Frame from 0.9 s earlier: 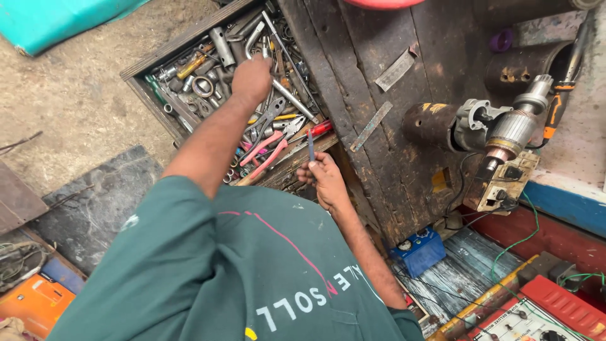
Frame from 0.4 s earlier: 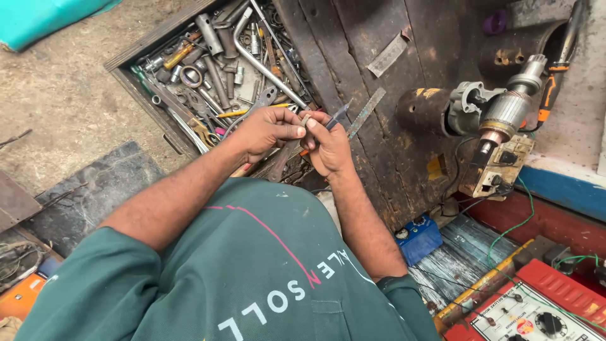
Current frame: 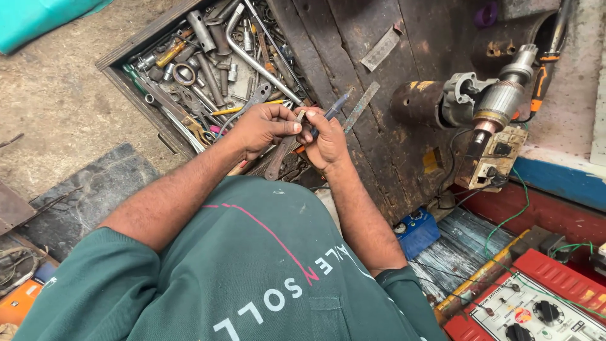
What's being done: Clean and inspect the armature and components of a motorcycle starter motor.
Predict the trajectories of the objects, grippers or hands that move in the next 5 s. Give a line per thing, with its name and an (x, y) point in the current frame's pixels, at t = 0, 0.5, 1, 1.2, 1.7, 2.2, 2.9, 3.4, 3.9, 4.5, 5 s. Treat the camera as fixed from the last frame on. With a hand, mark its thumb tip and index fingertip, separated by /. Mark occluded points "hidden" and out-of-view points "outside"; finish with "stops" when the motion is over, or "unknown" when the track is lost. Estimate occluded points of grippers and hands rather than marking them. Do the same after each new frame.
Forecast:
blue-grey narrow blade: (335, 107) (338, 109) (288, 101) (244, 82) (244, 82) (244, 82) hidden hidden hidden hidden hidden
brown sandpaper strip: (282, 152) (283, 152) (229, 136) (191, 153) (159, 154) (170, 141) (246, 68) hidden hidden hidden hidden
grey hacksaw blade piece: (361, 107) (361, 107) (361, 107) (361, 107) (358, 101) (364, 110) (390, 174) (435, 171) (580, 223) (468, 160) (489, 130)
wooden tool drawer: (210, 81) (210, 81) (210, 81) (210, 81) (205, 81) (226, 66) (261, 57) hidden hidden hidden hidden
starter motor housing with armature: (471, 102) (471, 102) (471, 102) (471, 102) (471, 102) (471, 102) (471, 102) (471, 102) (471, 102) (454, 111) (463, 83)
left hand: (297, 126)/(296, 126) (296, 126)/(301, 128) (229, 109)/(230, 103) (183, 108)/(181, 103) (131, 111)/(145, 118) (149, 96)/(157, 104) (238, 36)/(246, 35) (369, 122)/(373, 104) (481, 165)/(465, 165) (460, 135)/(492, 89) (469, 91)/(494, 62)
right hand: (311, 113)/(300, 112) (313, 115)/(305, 116) (286, 123)/(294, 101) (306, 124)/(320, 102) (340, 121)/(368, 100) (350, 134)/(354, 124) (362, 192)/(364, 185) (382, 185)/(384, 174) (452, 203)/(455, 179) (443, 143)/(429, 131) (458, 110)/(445, 97)

